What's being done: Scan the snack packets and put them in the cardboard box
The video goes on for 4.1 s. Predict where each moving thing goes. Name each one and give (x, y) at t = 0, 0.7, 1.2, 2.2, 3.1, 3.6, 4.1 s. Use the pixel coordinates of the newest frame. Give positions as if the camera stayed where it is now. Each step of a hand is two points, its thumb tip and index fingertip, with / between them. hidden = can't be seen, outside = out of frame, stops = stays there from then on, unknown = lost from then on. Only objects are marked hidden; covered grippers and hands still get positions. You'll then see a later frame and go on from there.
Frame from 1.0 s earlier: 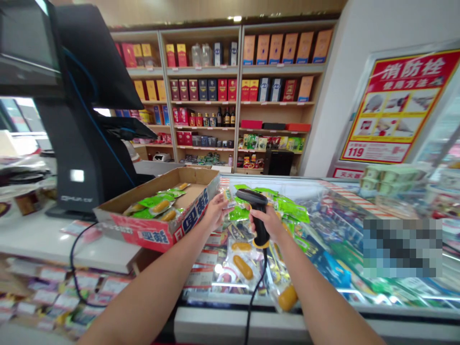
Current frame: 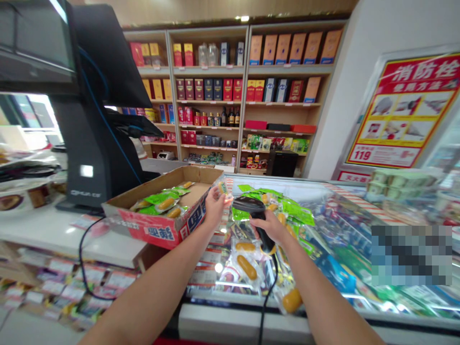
black barcode scanner: (256, 217) (250, 201) (219, 192) (266, 206) (260, 210) (262, 208) (222, 191)
clear packet with yellow snack: (222, 192) (210, 172) hidden hidden hidden hidden hidden
green snack packet: hidden hidden hidden (230, 195) (229, 195) (205, 182) (172, 166)
left hand: (226, 194)/(220, 187) (210, 178)/(209, 170) (173, 175)/(174, 159) (232, 199)/(226, 196) (230, 198)/(224, 195) unknown
right hand: (250, 221)/(254, 225) (242, 203)/(244, 205) (210, 194)/(213, 196) (258, 205)/(259, 209) (252, 212)/(254, 217) (253, 209)/(254, 212) (213, 191)/(216, 199)

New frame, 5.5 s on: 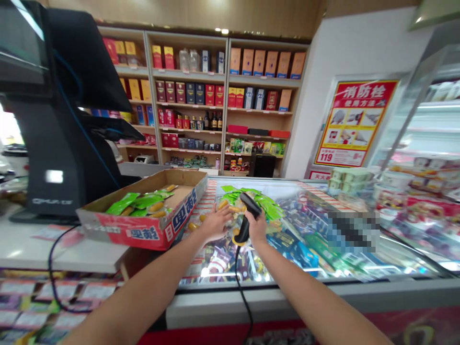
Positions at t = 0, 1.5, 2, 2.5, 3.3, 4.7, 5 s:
black barcode scanner: hidden (248, 202) (247, 202) (242, 205) (239, 210) (239, 199) (244, 203)
clear packet with yellow snack: (195, 226) (210, 230) stops
clear packet with yellow snack: hidden hidden (226, 199) (216, 198) (214, 196) hidden hidden
left hand: (225, 227)/(236, 223) (227, 205)/(227, 205) (233, 200)/(231, 200) (222, 203)/(217, 193) (223, 203)/(218, 196) unknown

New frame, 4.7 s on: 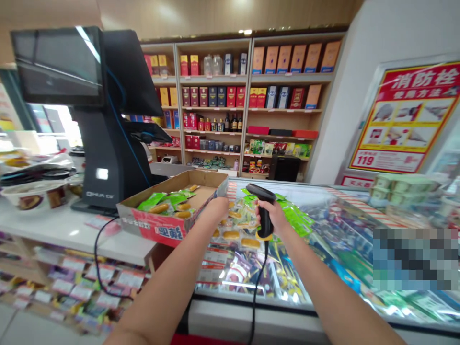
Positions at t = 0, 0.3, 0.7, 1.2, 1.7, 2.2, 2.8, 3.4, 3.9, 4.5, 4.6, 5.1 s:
black barcode scanner: (264, 205) (269, 209) (267, 211) (266, 213) (265, 212) (252, 208) (240, 201) (269, 211) (266, 215) (264, 217) (265, 216) (256, 206)
clear packet with yellow snack: hidden hidden (231, 200) (235, 199) (236, 198) (222, 182) hidden hidden hidden hidden hidden hidden
clear packet with yellow snack: hidden hidden hidden hidden hidden hidden hidden (237, 203) (239, 206) (238, 203) (239, 202) (230, 180)
right hand: (257, 202)/(256, 204) (263, 207)/(262, 210) (259, 209)/(258, 211) (260, 208)/(258, 210) (260, 208)/(258, 211) (246, 205)/(244, 207) (233, 200)/(234, 205) (264, 208)/(263, 211) (257, 215)/(260, 221) (257, 216)/(260, 225) (257, 216)/(260, 224) (248, 204)/(248, 208)

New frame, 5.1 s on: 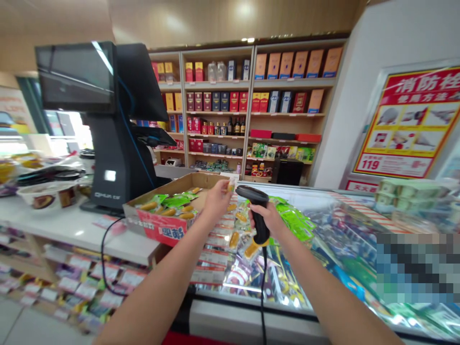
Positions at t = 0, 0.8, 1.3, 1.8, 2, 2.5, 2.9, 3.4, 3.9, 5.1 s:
black barcode scanner: (257, 209) (251, 199) (268, 213) (263, 218) (261, 218) (262, 220) (246, 206) (225, 201) (270, 212) (264, 220)
clear packet with yellow snack: (234, 240) (234, 240) (235, 223) (236, 209) (236, 206) (235, 206) (221, 181) hidden hidden hidden
clear packet with yellow snack: hidden hidden hidden hidden hidden hidden hidden hidden (246, 228) (236, 205)
left hand: (231, 194)/(231, 185) (232, 211)/(232, 212) (241, 226)/(237, 221) (244, 210)/(238, 204) (245, 210)/(237, 205) (244, 211)/(238, 204) (221, 191)/(222, 182) (181, 182)/(183, 166) (244, 237)/(250, 235) (241, 211)/(232, 209)
right hand: (249, 207)/(249, 211) (243, 197)/(243, 200) (261, 211)/(262, 215) (256, 218)/(258, 224) (254, 219)/(257, 227) (254, 219)/(257, 227) (238, 205)/(238, 208) (217, 200)/(220, 208) (264, 208)/(264, 213) (257, 219)/(257, 223)

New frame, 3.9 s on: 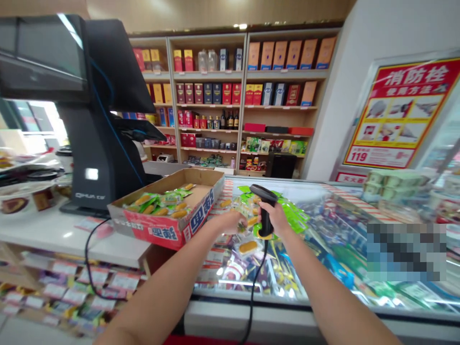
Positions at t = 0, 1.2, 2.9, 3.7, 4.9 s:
black barcode scanner: (265, 206) (259, 215) (266, 203) (263, 215) (256, 210)
clear packet with yellow snack: (241, 223) (230, 200) hidden hidden hidden
clear packet with yellow snack: hidden hidden hidden (229, 200) (226, 186)
left hand: (239, 232)/(246, 230) (236, 206)/(227, 205) unknown
right hand: (259, 203)/(259, 207) (252, 214)/(252, 218) (258, 200)/(259, 203) (255, 216)/(256, 218) (249, 210)/(247, 211)

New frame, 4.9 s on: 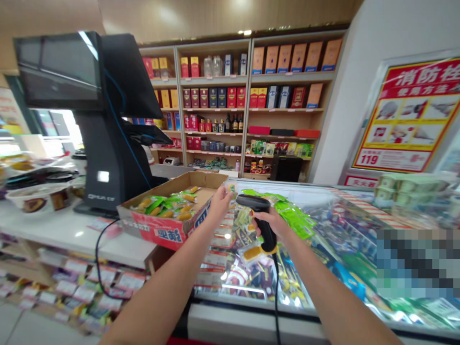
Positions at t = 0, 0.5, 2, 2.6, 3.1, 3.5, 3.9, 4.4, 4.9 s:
black barcode scanner: (260, 215) (227, 199) (268, 214) (267, 216) (240, 199) (253, 202) (273, 209) (269, 219) (269, 220)
clear packet with yellow snack: (252, 253) (252, 253) (252, 253) (252, 253) (252, 253) (252, 253) (253, 246) (238, 211) (239, 210)
clear packet with yellow snack: hidden hidden (242, 205) (242, 204) (195, 170) hidden hidden hidden hidden
left hand: (234, 192)/(233, 191) (179, 176)/(176, 160) (249, 210)/(243, 204) (248, 210)/(243, 203) (192, 178)/(194, 173) (233, 219)/(232, 221) (259, 254)/(251, 244) (248, 212)/(241, 206) (248, 213)/(242, 206)
right hand: (253, 215)/(251, 216) (219, 201)/(222, 206) (261, 214)/(264, 222) (260, 216)/(260, 219) (233, 200)/(236, 208) (245, 202)/(247, 207) (264, 207)/(265, 210) (261, 219)/(262, 222) (261, 221)/(263, 228)

